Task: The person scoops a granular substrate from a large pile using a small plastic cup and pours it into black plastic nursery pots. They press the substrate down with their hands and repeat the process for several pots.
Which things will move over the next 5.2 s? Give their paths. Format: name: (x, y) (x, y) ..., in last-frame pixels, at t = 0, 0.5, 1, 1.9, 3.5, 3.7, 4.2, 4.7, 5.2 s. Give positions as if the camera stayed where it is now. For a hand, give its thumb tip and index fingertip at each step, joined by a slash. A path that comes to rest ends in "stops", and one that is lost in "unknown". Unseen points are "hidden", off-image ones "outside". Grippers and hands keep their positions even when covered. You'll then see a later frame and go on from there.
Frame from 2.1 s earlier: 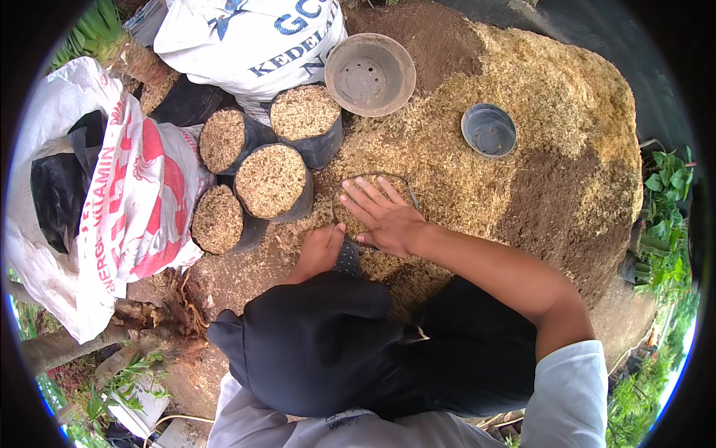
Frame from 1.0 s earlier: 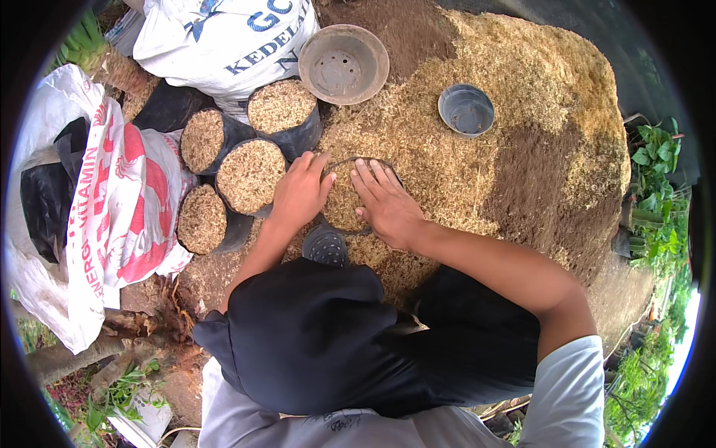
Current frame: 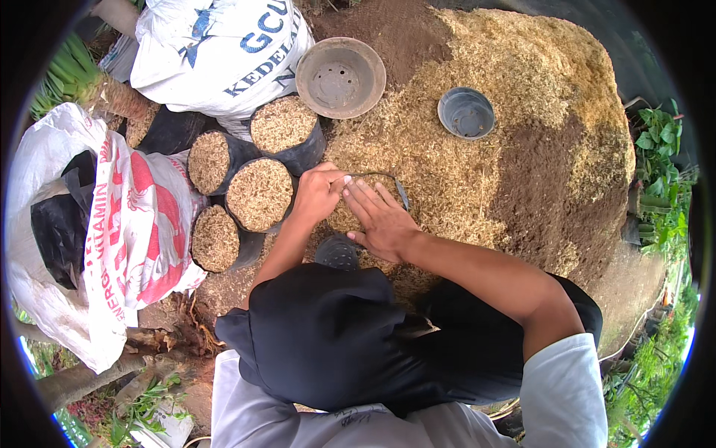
left hand: (345, 180)/(349, 175) (340, 180)/(340, 181) (346, 233)/(332, 251) (412, 199)/(389, 149) (420, 226)/(397, 222) (424, 199)/(418, 199) (412, 239)/(404, 242) (431, 150)/(426, 151) (434, 171)/(415, 148)
right hand: (347, 232)/(347, 191) (349, 242)/(341, 205) (375, 258)/(359, 221) (429, 206)/(454, 182) (443, 224)/(456, 235) (450, 185)/(443, 192) (447, 256)/(446, 254) (479, 153)/(463, 153) (513, 174)/(536, 158)

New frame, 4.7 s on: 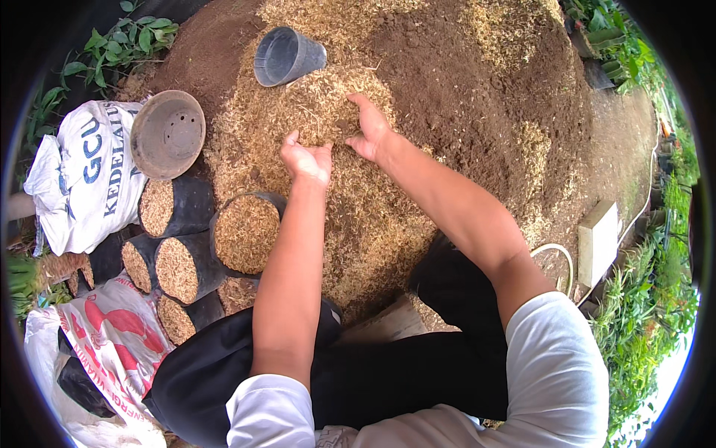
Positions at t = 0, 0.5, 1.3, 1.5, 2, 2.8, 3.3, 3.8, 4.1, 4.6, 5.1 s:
left hand: (294, 127)/(300, 126) (314, 143)/(282, 133) (272, 112)/(254, 108) (285, 111)/(278, 97) (309, 160)/(289, 144) (311, 131)/(280, 125) (293, 124)/(291, 111) (304, 113)/(291, 114) (323, 107)/(326, 104) (324, 144)/(302, 138) (293, 115)/(265, 110)
right hand: (347, 93)/(339, 101) (407, 87)/(424, 54) (347, 68)/(356, 47) (333, 94)/(331, 77) (350, 165)/(387, 143) (380, 97)/(396, 63) (318, 130)/(308, 100) (330, 125)/(366, 92) (348, 116)/(338, 71) (331, 157)/(363, 124) (384, 105)/(400, 74)

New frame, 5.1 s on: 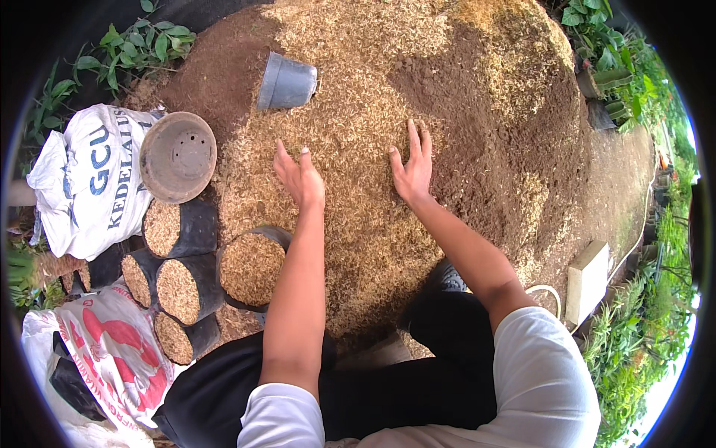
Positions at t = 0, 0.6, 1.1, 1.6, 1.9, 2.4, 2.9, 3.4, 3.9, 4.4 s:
left hand: (303, 151)/(276, 141) (297, 142)/(288, 136) (299, 140)/(281, 136) (308, 135)/(303, 128) (318, 170)/(294, 175) (307, 141)/(311, 139) (301, 141)/(304, 129) (308, 157)/(297, 158) (304, 129)/(297, 117) (323, 158)/(309, 135)
right hand: (392, 148)/(411, 119) (336, 157)/(332, 130) (340, 151)/(371, 136) (336, 164)/(334, 134) (349, 187)/(374, 170) (350, 124)/(353, 113) (338, 155)/(332, 132) (354, 146)/(368, 146) (347, 114)/(336, 108) (326, 109)/(329, 92)

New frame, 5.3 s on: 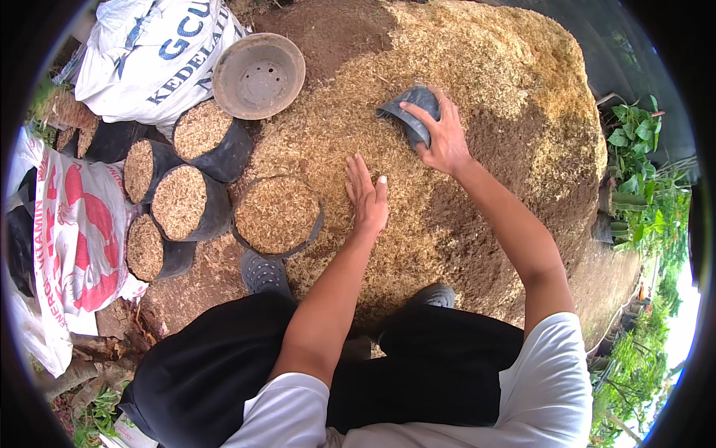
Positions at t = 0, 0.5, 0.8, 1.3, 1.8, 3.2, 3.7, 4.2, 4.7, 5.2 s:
small grey plastic cup: (411, 115) (396, 158) (404, 158) (424, 146) (415, 161) (401, 144) (285, 180) (272, 185) (270, 194) (277, 159)
left hand: (381, 175)/(353, 155) (378, 165)/(352, 145) (381, 161)/(351, 140) (405, 187)/(402, 189) (425, 158)/(431, 153) (356, 193)/(360, 181) (241, 198)/(233, 193) (239, 198)/(238, 191) (239, 205)/(235, 190) (241, 198)/(235, 178)
right hand: (422, 138)/(401, 103) (401, 181)/(397, 139) (421, 165)/(421, 135) (449, 155)/(452, 126) (446, 168)/(442, 133) (431, 151)/(428, 123) (308, 211)/(266, 191) (308, 224)/(257, 212) (305, 225)/(252, 224) (313, 203)/(259, 186)

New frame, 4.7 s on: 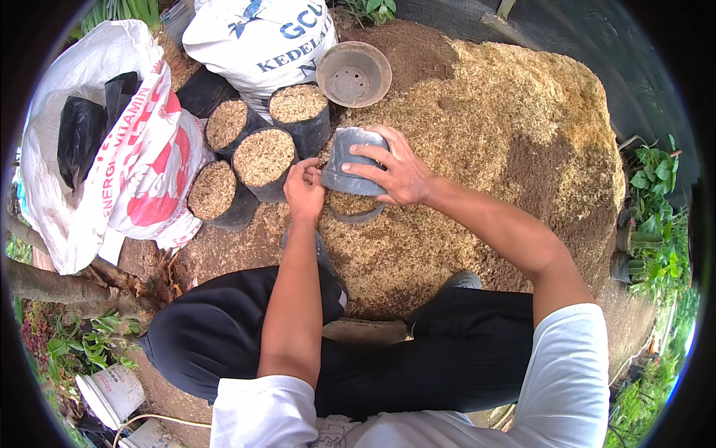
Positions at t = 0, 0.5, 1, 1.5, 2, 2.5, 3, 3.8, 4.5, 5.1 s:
small grey plastic cup: (356, 161) (369, 135) (423, 121) (464, 129) (483, 139) (459, 157) (467, 137) (353, 147) (353, 156) (376, 151)
left hand: (314, 175)/(315, 162) (321, 167)/(320, 149) (382, 162)/(365, 133) (400, 163)/(386, 128) (453, 200)/(452, 171) (435, 193)/(435, 163) (436, 172)/(435, 142) (319, 181)/(313, 173) (326, 183)/(323, 171) (332, 163)/(333, 149)
right hand: (375, 198)/(344, 174) (386, 181)/(358, 145) (442, 131)/(440, 96) (476, 134)/(483, 107) (478, 166)/(479, 134) (463, 171)/(469, 146) (487, 147)/(489, 123) (368, 175)/(341, 143) (373, 192)/(339, 164) (390, 180)/(367, 149)

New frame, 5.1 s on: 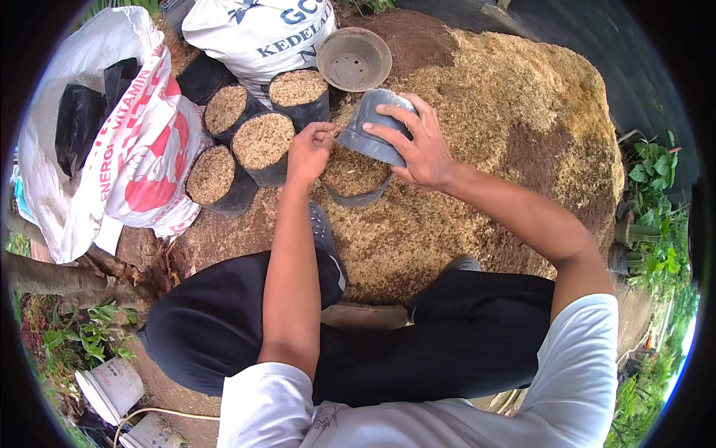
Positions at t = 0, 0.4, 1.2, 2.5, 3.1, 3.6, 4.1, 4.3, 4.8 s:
small grey plastic cup: (377, 128) (496, 103) (469, 116) (423, 98) (461, 91) (436, 86) (376, 120) (373, 127) (370, 120)
thin pale stick: hidden hidden hidden (366, 84) (396, 91) (392, 116) hidden hidden hidden
left hand: (331, 143)/(332, 129) (447, 154)/(445, 133) (444, 158)/(438, 122) (346, 92)/(356, 102) (353, 87)/(353, 83) (385, 97)/(381, 80) (336, 145)/(338, 132) stops
right hand: (390, 157)/(368, 125) (497, 105)/(508, 83) (471, 132)/(476, 107) (447, 89)/(440, 73) (481, 88)/(483, 79) (458, 81)/(458, 65) (381, 151)/(366, 118) (381, 163)/(363, 132) (379, 160)/(364, 129)

